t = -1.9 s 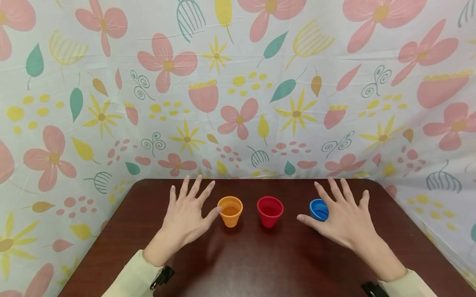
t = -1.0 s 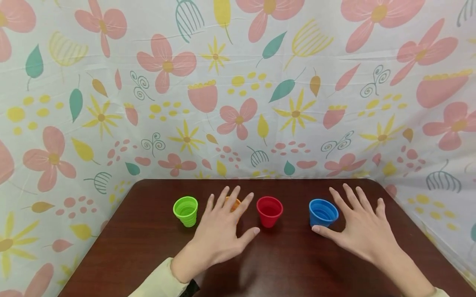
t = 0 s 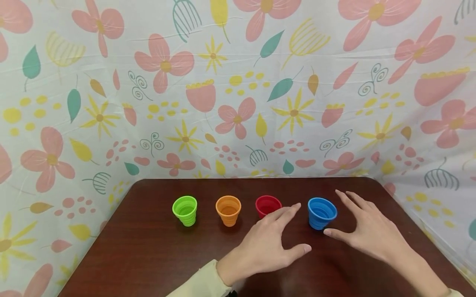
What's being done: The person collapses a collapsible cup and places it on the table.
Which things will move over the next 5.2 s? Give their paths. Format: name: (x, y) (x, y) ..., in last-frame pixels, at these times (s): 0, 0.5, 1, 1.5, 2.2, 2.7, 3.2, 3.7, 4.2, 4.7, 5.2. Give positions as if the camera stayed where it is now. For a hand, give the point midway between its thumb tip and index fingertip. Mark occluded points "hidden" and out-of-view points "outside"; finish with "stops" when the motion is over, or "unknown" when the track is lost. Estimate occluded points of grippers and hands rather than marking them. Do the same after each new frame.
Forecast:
left hand: (313, 225) (322, 222) (324, 217) (325, 214) (327, 212) (324, 212) (327, 210) (328, 211) (329, 210) (332, 211) (332, 207)

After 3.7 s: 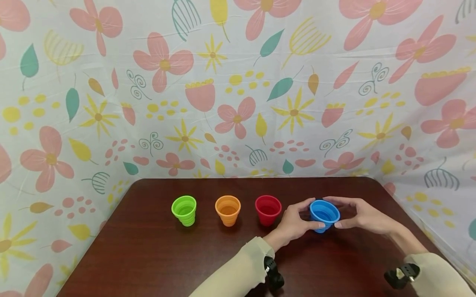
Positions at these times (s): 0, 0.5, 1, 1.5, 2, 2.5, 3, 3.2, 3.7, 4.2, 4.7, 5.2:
blue collapsible cup: (324, 215) (325, 216) (329, 216) (328, 213) (327, 207) (315, 205) (302, 208) (297, 209) (278, 212) (266, 215) (258, 217) (255, 220)
left hand: (328, 210) (329, 210) (332, 210) (332, 207) (330, 201) (317, 200) (304, 201) (298, 202) (281, 206) (269, 208) (260, 209) (257, 213)
right hand: (337, 211) (338, 212) (342, 212) (341, 209) (341, 203) (329, 203) (316, 204) (310, 205) (292, 210) (280, 212) (271, 213) (268, 214)

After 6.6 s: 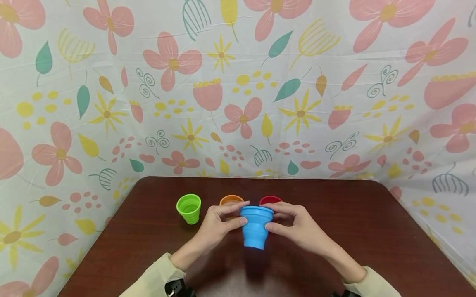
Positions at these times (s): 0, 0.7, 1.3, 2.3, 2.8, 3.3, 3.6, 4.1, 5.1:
left hand: (256, 211) (254, 211) (253, 213) (252, 217) (254, 219) (254, 224) (255, 223) (256, 221) (252, 219)

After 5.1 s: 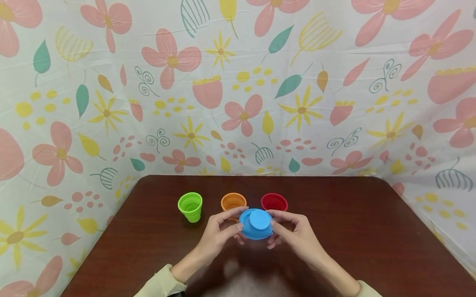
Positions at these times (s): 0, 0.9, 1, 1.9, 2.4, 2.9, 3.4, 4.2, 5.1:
left hand: (254, 217) (256, 221) (256, 221) (260, 223) (261, 222) (261, 222) (260, 222) (263, 221) (266, 222)
right hand: (274, 219) (274, 222) (273, 222) (272, 225) (270, 227) stops

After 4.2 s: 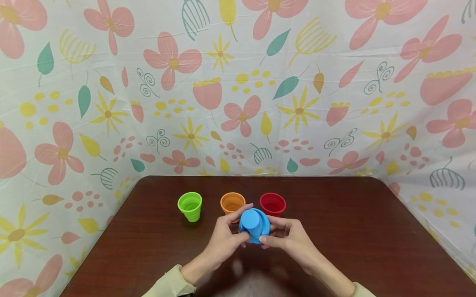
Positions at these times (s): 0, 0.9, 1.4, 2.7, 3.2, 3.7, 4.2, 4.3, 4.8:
blue collapsible cup: (254, 225) (256, 226) (257, 230) (257, 232) (255, 233) stops

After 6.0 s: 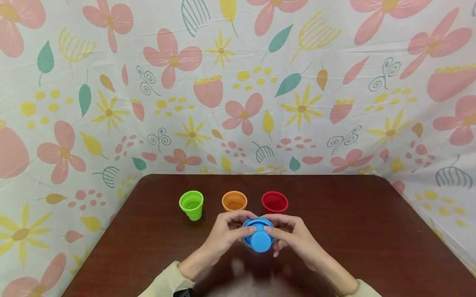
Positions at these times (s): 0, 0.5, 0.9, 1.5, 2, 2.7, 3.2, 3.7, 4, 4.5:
blue collapsible cup: (259, 234) (259, 236) (259, 232) (261, 230) (261, 227) (260, 230) (259, 225) stops

